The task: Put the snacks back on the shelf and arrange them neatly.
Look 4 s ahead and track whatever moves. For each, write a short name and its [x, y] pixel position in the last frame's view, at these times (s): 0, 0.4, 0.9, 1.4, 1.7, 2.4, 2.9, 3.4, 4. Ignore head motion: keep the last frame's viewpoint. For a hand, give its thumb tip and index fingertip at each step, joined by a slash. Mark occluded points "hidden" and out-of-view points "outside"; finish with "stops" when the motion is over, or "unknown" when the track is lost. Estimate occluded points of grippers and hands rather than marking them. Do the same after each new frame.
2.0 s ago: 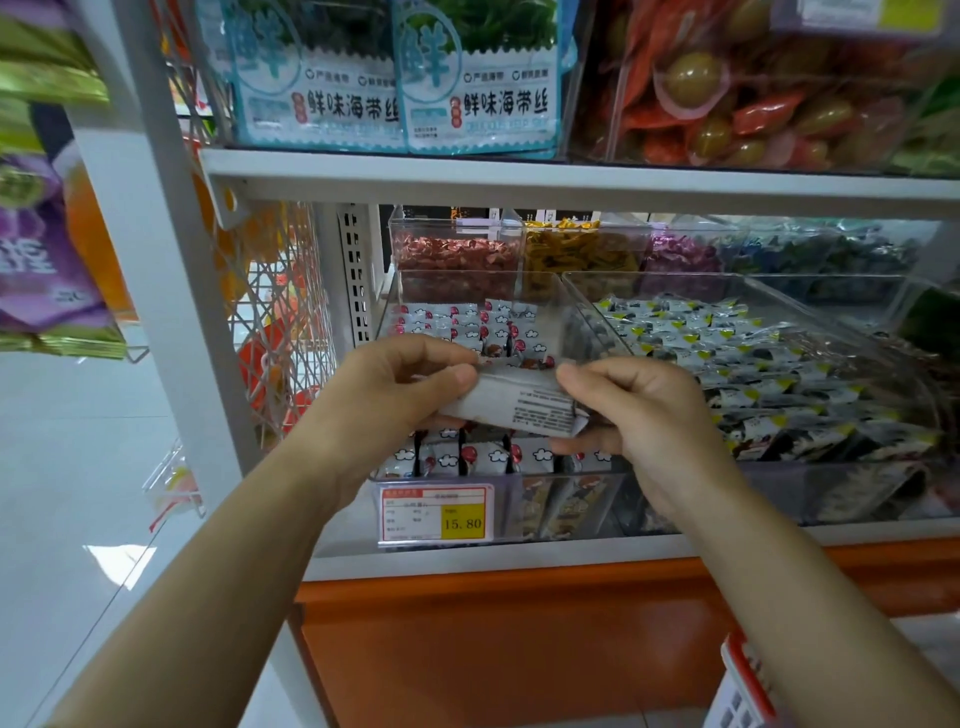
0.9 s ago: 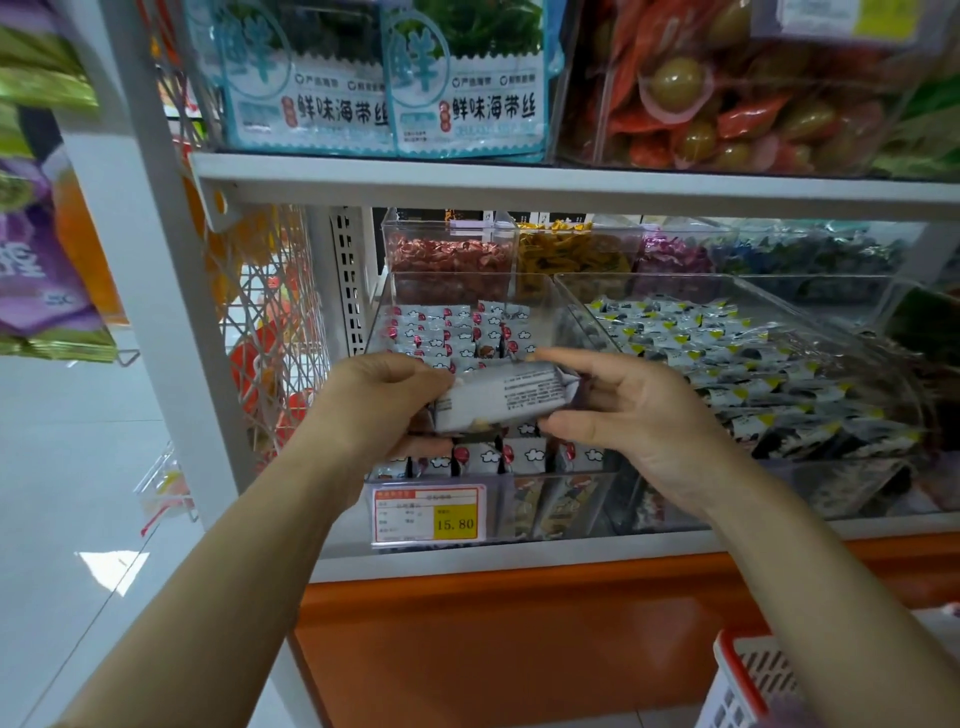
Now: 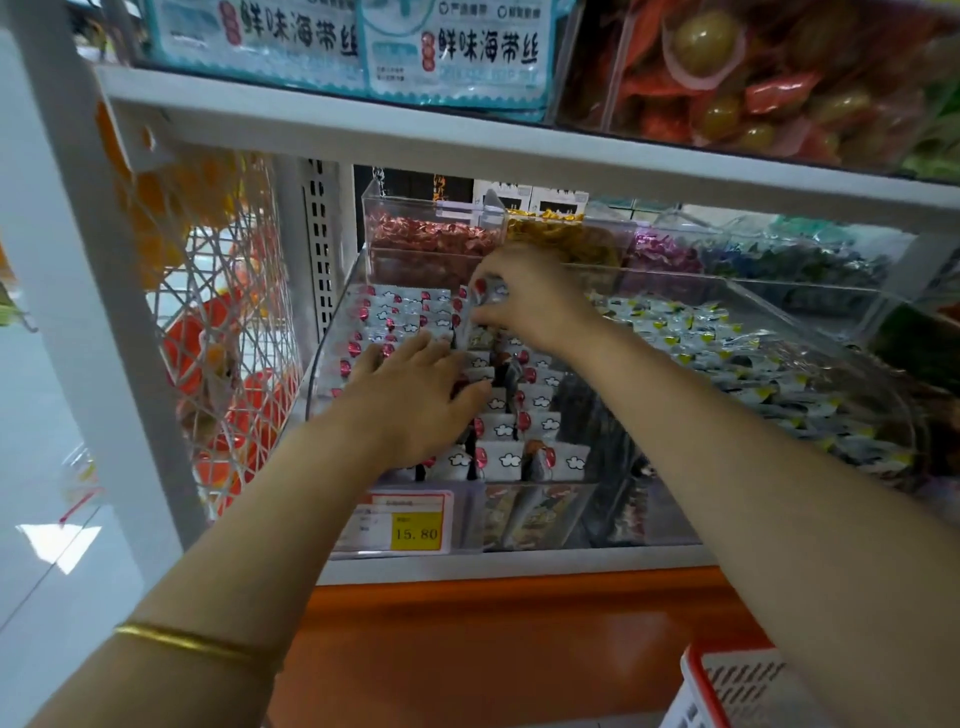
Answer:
white and yellow cartoon snack pack: hidden hidden [483, 298] [510, 351] [491, 357] [490, 343] [506, 367] [494, 382] [508, 418]
left hand: [486, 377]/[473, 341] [486, 382]/[462, 340] [473, 373]/[453, 331] [440, 342]/[460, 360] [413, 347]/[416, 366] [407, 357]/[414, 358] [421, 361]/[429, 358] [448, 358]/[460, 326] [477, 385]/[454, 410]
right hand: [467, 303]/[472, 285] [487, 287]/[472, 285] [484, 267]/[484, 268] [592, 333]/[584, 339] [570, 382]/[552, 356] [572, 378]/[575, 345] [587, 350]/[572, 349] [549, 373]/[549, 344] [552, 373]/[549, 395]

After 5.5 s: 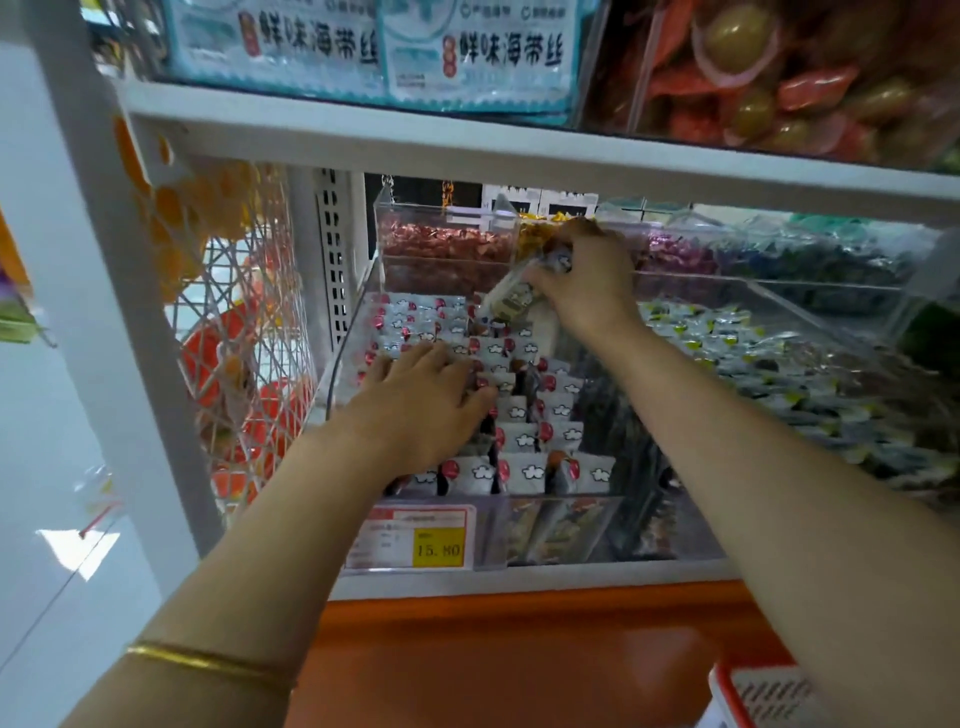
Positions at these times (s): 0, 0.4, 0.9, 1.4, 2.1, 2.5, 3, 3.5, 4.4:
white and yellow cartoon snack pack: [521, 288] [478, 309] hidden hidden hidden hidden hidden hidden hidden
white and yellow cartoon snack pack: hidden hidden [482, 305] [532, 345] [504, 353] [529, 341] [524, 346] [536, 364] [544, 409]
left hand: [490, 382]/[477, 356] [490, 378]/[478, 354] [482, 372]/[467, 340] [450, 330]/[442, 316] [416, 333]/[430, 349] [435, 349]/[446, 331] [434, 349]/[449, 347] [469, 353]/[479, 327] [498, 386]/[501, 411]
right hand: [524, 259]/[536, 244] [472, 311]/[479, 334] [478, 282]/[476, 288] [598, 304]/[587, 305] [600, 370]/[592, 332] [619, 355]/[626, 326] [602, 376]/[617, 300] [602, 356]/[612, 356] [599, 352]/[592, 382]

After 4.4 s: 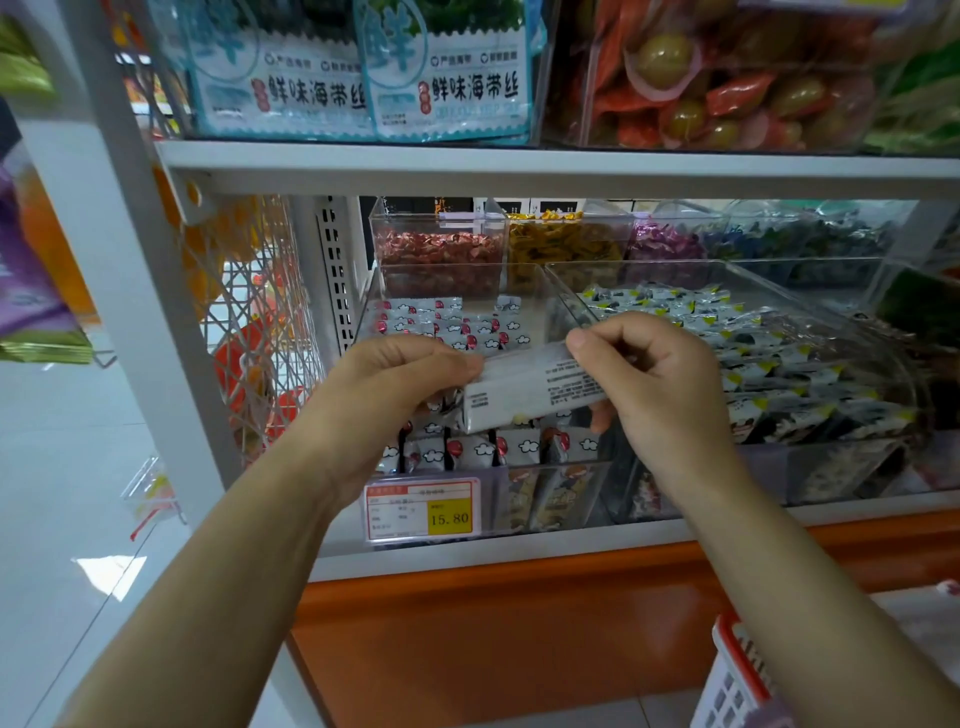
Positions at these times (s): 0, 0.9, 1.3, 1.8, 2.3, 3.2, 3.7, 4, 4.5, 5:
white and yellow cartoon snack pack: [528, 386] [519, 369] [539, 354] [528, 275] [496, 264] [487, 287] hidden hidden hidden hidden
white and yellow cartoon snack pack: hidden hidden hidden hidden hidden hidden hidden hidden [502, 306] [501, 333]
left hand: [486, 368]/[491, 389] [463, 352]/[484, 348] [465, 330]/[472, 338] [500, 369]/[493, 336] [498, 357]/[485, 334] [493, 344]/[480, 339] [492, 347]/[478, 320] [488, 349]/[473, 330] [453, 331]/[435, 304] [454, 357]/[448, 339]
right hand: [574, 335]/[569, 360] [592, 332]/[560, 356] [560, 341]/[564, 315] [539, 257]/[546, 246] [503, 245]/[517, 229] [483, 267]/[491, 245] [487, 280]/[476, 282] [478, 287]/[481, 291] [550, 275]/[548, 280] [548, 304]/[543, 302]

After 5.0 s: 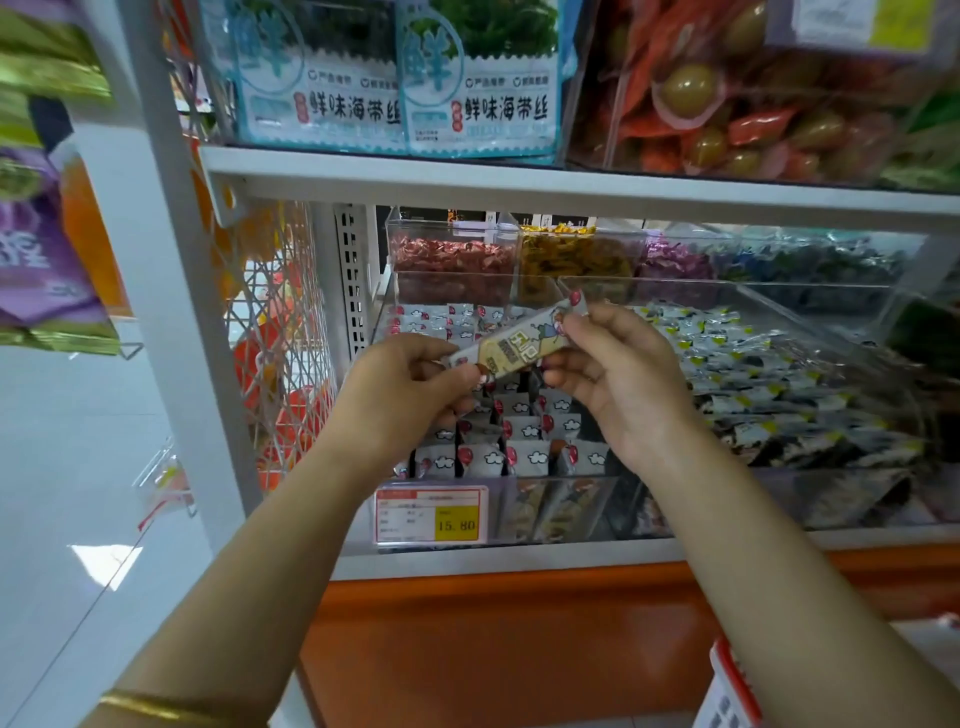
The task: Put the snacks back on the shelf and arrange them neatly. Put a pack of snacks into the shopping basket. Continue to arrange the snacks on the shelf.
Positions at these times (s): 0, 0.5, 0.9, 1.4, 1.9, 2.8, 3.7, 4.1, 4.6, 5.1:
white and yellow cartoon snack pack: [516, 344] [516, 358] [510, 358] [510, 357] [516, 349] [791, 441] outside outside hidden hidden
left hand: [469, 366]/[463, 347] [487, 399]/[476, 363] [512, 321]/[516, 306] [496, 322]/[499, 328] [490, 317]/[481, 336] [603, 342]/[603, 341] [914, 670]/[921, 646] [929, 618]/[927, 597] [491, 414]/[506, 397] [537, 438]/[543, 386]
right hand: [564, 318]/[559, 316] [552, 334]/[551, 313] [521, 332]/[527, 316] [520, 332]/[534, 323] [535, 341]/[546, 330] [688, 373]/[679, 347] outside [845, 678]/[842, 688] [579, 371]/[567, 373] [566, 449]/[567, 436]

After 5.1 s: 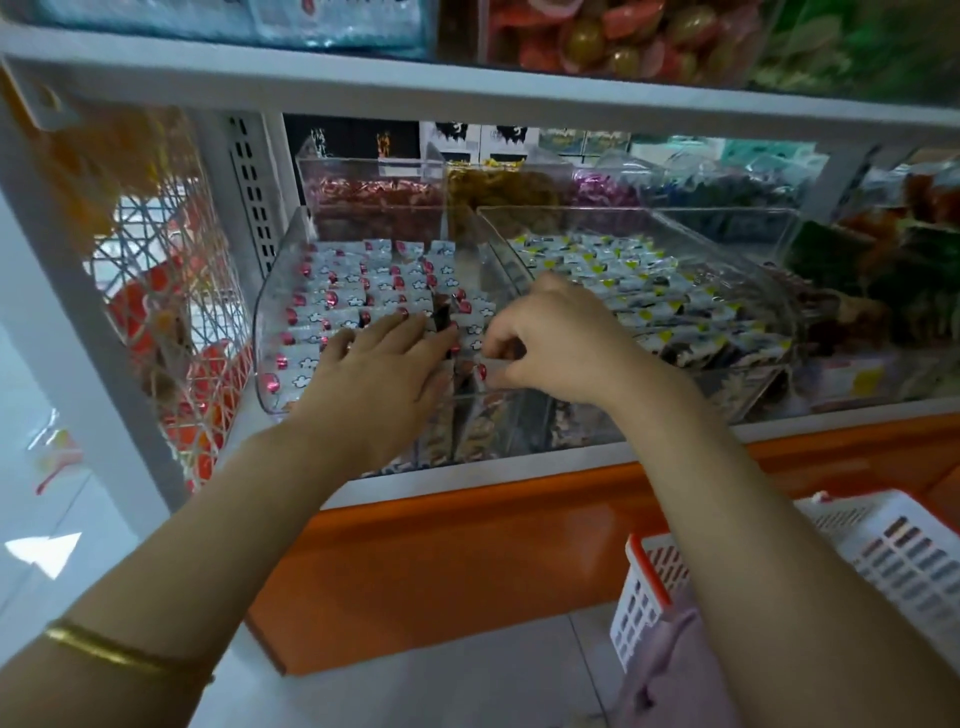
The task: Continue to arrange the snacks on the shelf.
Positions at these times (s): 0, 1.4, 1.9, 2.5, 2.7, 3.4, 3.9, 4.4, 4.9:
white and yellow cartoon snack pack: [486, 408] [416, 265] [424, 258] [435, 267] [425, 290] [414, 319] [412, 304] [426, 263] [555, 277]
left hand: [445, 361]/[454, 312] [323, 265]/[357, 290] [339, 267]/[347, 307] [354, 300]/[391, 252] [372, 281]/[377, 267] [395, 300]/[381, 332] [391, 312]/[399, 303] [376, 270]/[389, 280] [481, 366]/[470, 367]
right hand: [475, 369]/[477, 358] [491, 281]/[493, 261] [501, 275]/[501, 257] [498, 278]/[492, 246] [476, 295]/[458, 261] [465, 281]/[462, 291] [473, 286]/[468, 301] [485, 302]/[468, 248] [584, 257]/[586, 233]

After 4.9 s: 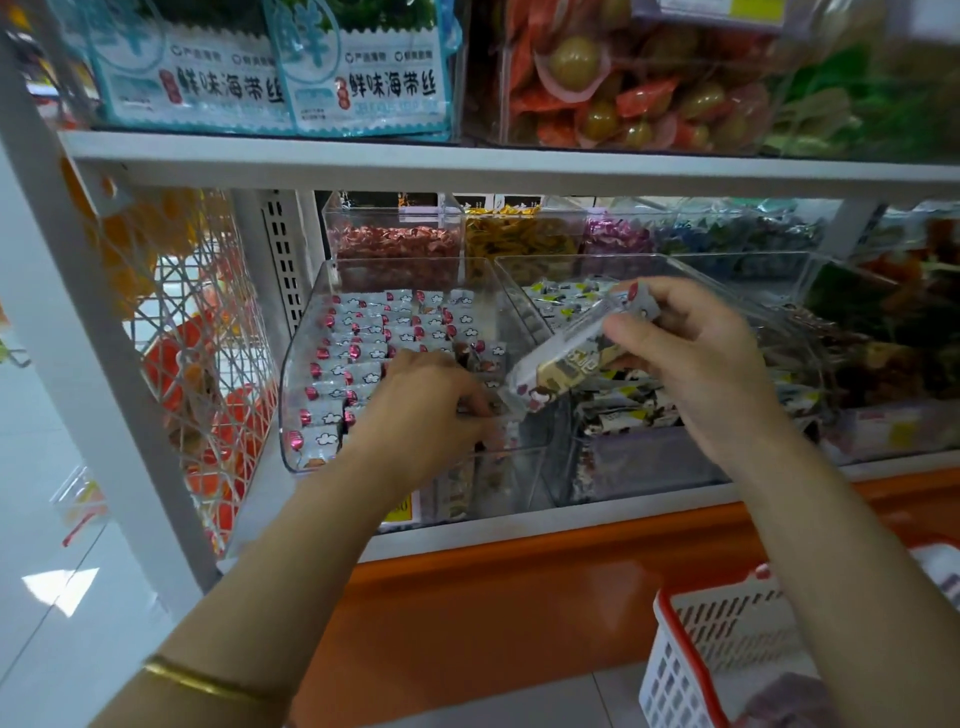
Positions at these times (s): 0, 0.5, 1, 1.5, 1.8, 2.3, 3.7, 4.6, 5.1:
white and yellow cartoon snack pack: [579, 350] [497, 432] [479, 460] stops
white and yellow cartoon snack pack: hidden hidden [500, 395] [485, 385] [482, 384] [514, 331] [460, 355] [457, 373] [451, 332]
left hand: [502, 421]/[491, 423] [464, 367]/[471, 366] [485, 390]/[482, 391] [508, 417]/[492, 406] [500, 413]/[485, 406] [442, 345]/[432, 322] [426, 338]/[438, 313] [410, 334]/[427, 358] [404, 327]/[419, 328]
right hand: [604, 318]/[606, 296] [469, 421]/[479, 373] [504, 371]/[479, 359] [477, 360]/[471, 363] [478, 357]/[472, 362] [555, 295]/[564, 295] [498, 336]/[491, 318] [501, 335]/[493, 349] [478, 348]/[482, 279]

